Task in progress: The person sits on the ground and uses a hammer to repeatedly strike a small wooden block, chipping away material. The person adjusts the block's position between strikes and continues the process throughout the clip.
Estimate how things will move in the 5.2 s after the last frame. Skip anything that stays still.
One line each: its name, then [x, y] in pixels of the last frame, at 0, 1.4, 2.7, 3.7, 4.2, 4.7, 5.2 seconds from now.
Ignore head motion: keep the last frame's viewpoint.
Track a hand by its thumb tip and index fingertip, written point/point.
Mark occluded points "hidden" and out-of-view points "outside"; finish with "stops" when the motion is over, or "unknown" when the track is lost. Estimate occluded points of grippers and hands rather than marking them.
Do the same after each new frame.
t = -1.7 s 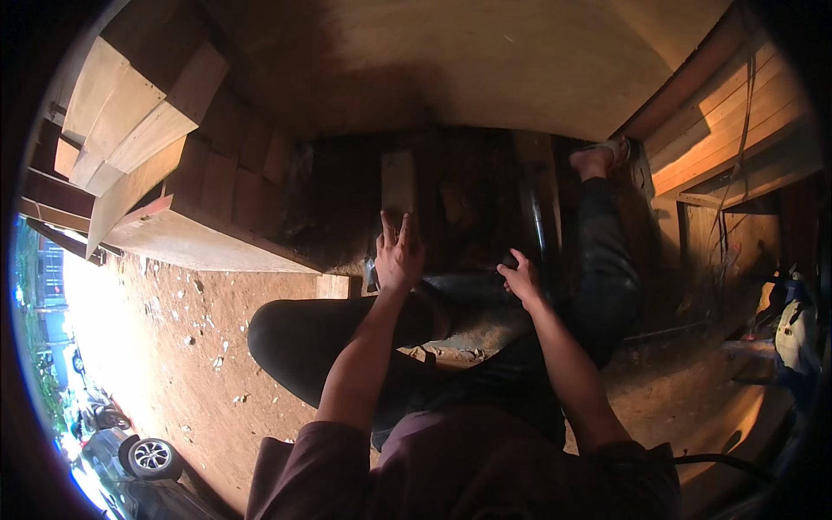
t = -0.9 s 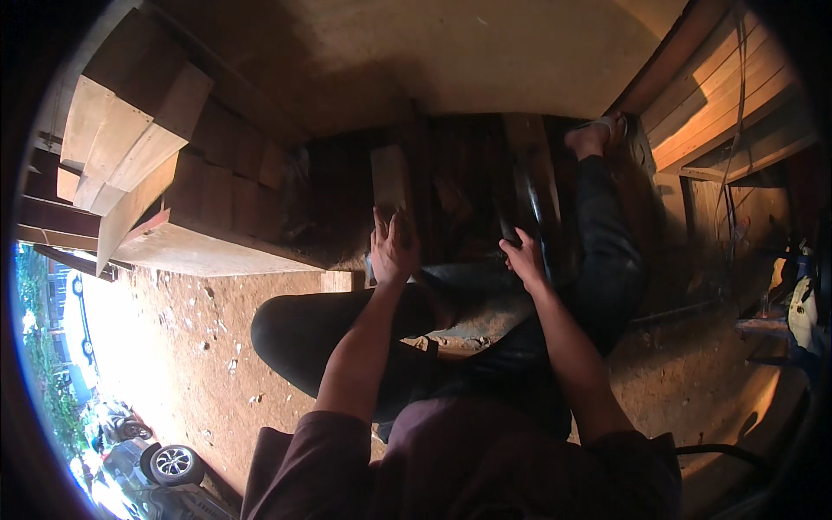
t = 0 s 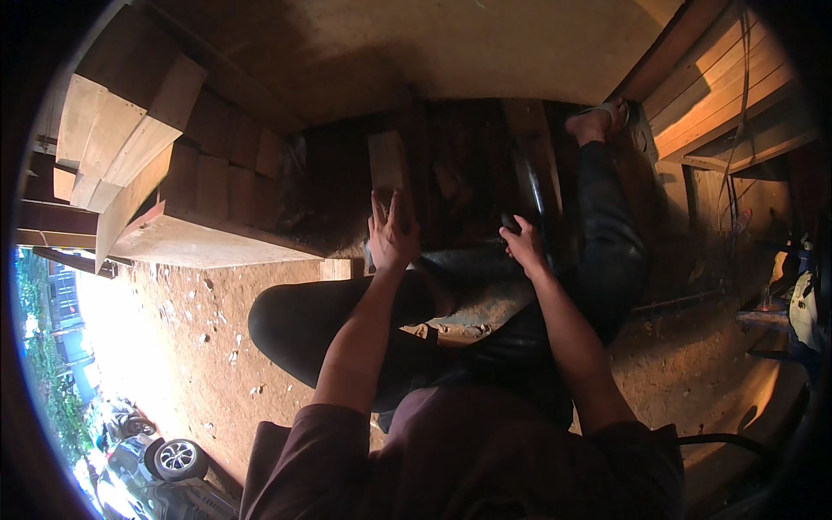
chisel with frayed wooden handle: [507, 217] [432, 220] [394, 233] [335, 161] [343, 160] [374, 167] [371, 166]
left hand: [413, 221]/[396, 190] [254, 188]/[248, 171] [400, 248]/[402, 204] [352, 165]/[349, 155] [351, 161]/[351, 148] [381, 169]/[379, 157] [380, 171]/[378, 158]
right hand: [501, 229]/[514, 216] [435, 246]/[442, 215] [388, 259]/[401, 219] [536, 231]/[547, 220] [523, 217]/[524, 219] [525, 213]/[517, 209] [520, 216]/[515, 210]

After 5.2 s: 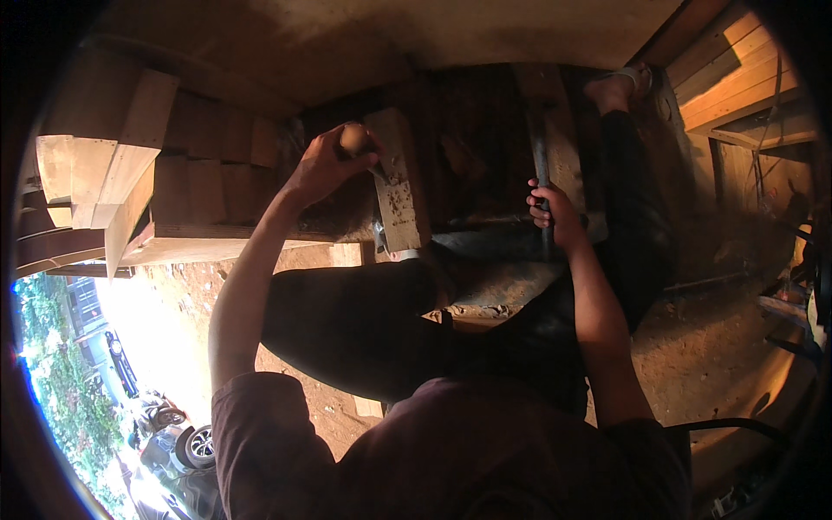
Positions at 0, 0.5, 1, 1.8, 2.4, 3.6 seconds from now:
chisel with frayed wooden handle: [365, 152] [364, 151] [368, 155] [364, 155] [382, 154] [386, 156]
claw hammer with blue metal handle: [541, 172] [542, 170] [540, 173] [553, 168] [563, 172] [496, 162]
left hand: [375, 157]/[373, 142] [373, 155]/[373, 140] [375, 159]/[375, 143] [381, 163]/[376, 152] [408, 157]/[400, 158] [411, 155]/[406, 152]
right hand: [537, 193]/[531, 185] [535, 195]/[530, 184] [528, 198]/[529, 187] [546, 192]/[564, 178] [571, 238]/[571, 226] [538, 262]/[538, 198]

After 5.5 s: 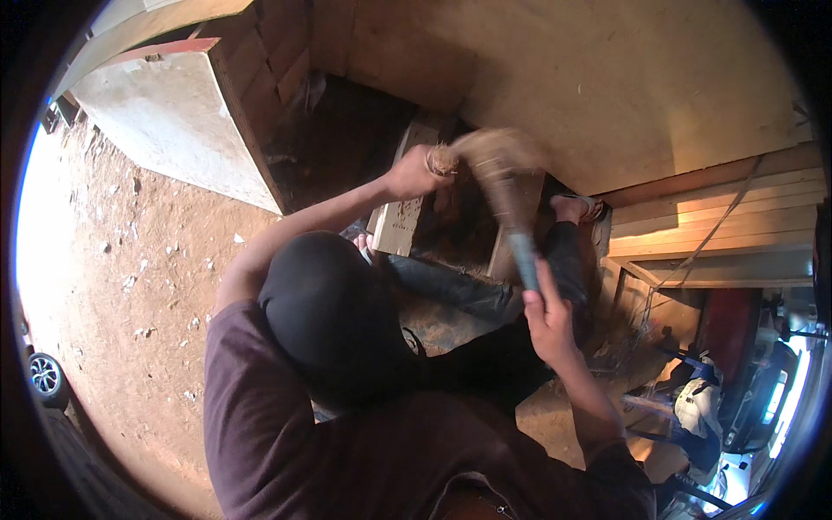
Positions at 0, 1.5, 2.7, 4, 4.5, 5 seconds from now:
pitted wooden block: [404, 201] [404, 201] [404, 201] [404, 201] [409, 172] [398, 168]
claw hammer with blue metal handle: [516, 231] [578, 209] [574, 206] [513, 226] stops
left hand: [452, 178]/[451, 173] [458, 175]/[454, 167] [431, 180]/[433, 159] [420, 231]/[390, 173] [395, 221]/[398, 160] [381, 185]/[389, 145]
right hand: [529, 293]/[540, 253] [560, 285]/[569, 254] [556, 282]/[574, 246] [510, 208]/[537, 187] [444, 165]/[446, 147] [430, 162]/[429, 158]

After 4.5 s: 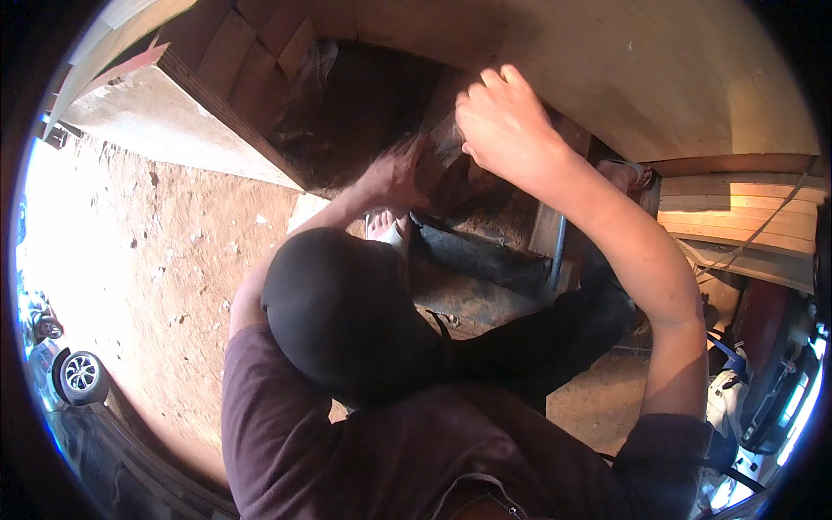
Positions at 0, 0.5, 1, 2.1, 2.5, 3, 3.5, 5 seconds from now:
chisel with frayed wooden handle: [463, 133] hidden hidden hidden hidden hidden [474, 122] [495, 148]
left hand: [424, 198]/[424, 131] [407, 159]/[412, 115] [412, 141]/[416, 99] [405, 134]/[414, 89] [407, 137]/[416, 93] [410, 150]/[408, 103] stops
right hand: [474, 141]/[474, 119] [458, 136]/[457, 131] [467, 89]/[461, 71] [465, 84]/[467, 72] [464, 86]/[465, 75] [443, 104]/[444, 103] [488, 119]/[485, 112] [509, 161]/[515, 138]

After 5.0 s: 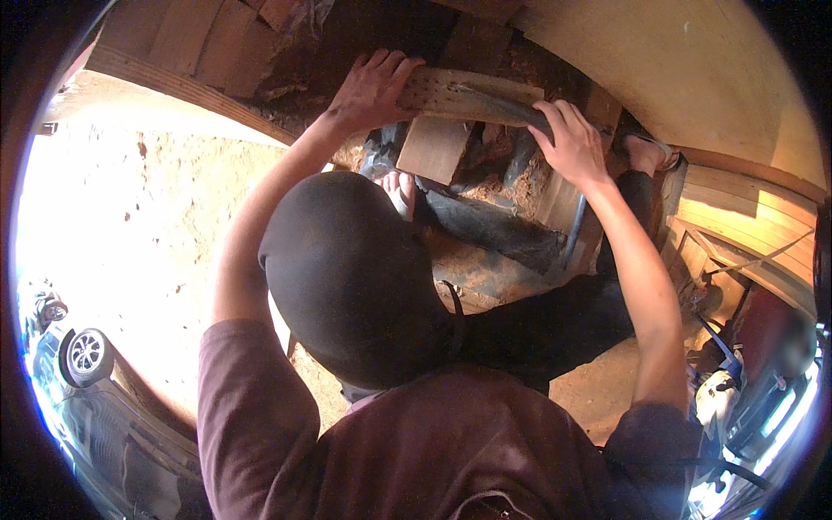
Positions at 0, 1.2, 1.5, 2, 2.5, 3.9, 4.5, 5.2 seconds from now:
chisel with frayed wooden handle: [515, 109] [534, 213] [538, 210] [544, 210] [546, 226] [509, 149] [499, 139] [455, 61]
left hand: [416, 109]/[419, 56] [411, 119]/[433, 84] [414, 117]/[428, 90] [383, 103]/[385, 81] [404, 88]/[406, 67] [407, 129]/[397, 81] [410, 131]/[398, 82] [485, 94]/[488, 69]
right hand: [531, 129]/[540, 103] [532, 229]/[545, 219] [536, 226]/[548, 216] [542, 226]/[553, 214] [541, 229]/[552, 218] [516, 169]/[533, 150] [500, 155]/[515, 133] [474, 92]/[481, 36]

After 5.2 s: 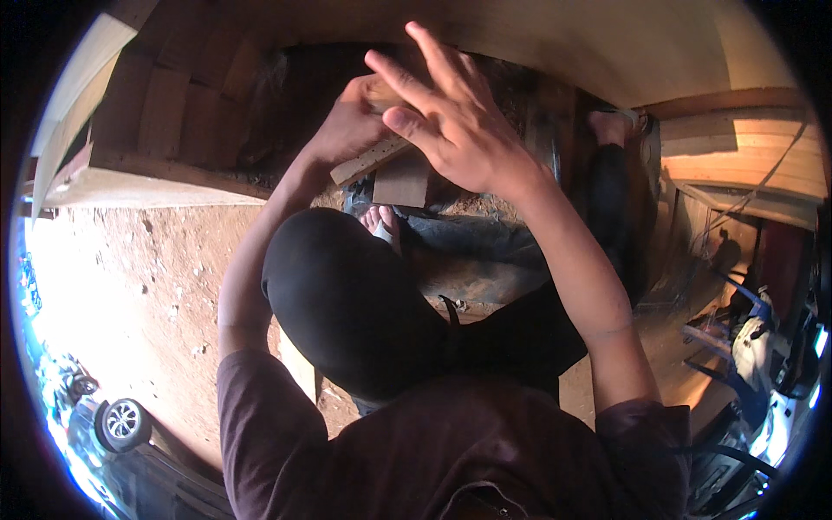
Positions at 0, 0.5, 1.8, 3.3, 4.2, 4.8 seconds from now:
claw hammer with blue metal handle: [556, 159] [552, 179] [544, 168] [549, 166] [515, 153] [561, 138]
left hand: [415, 118]/[414, 95] [412, 102]/[410, 100] [395, 100]/[393, 99] [409, 84]/[403, 88] [421, 94]/[415, 94] [410, 96]/[404, 97]
right hand: [389, 122]/[388, 71] [544, 213]/[559, 197] [538, 201]/[550, 186] [553, 208]/[554, 197] [559, 231]/[561, 167] [571, 246]/[585, 175]

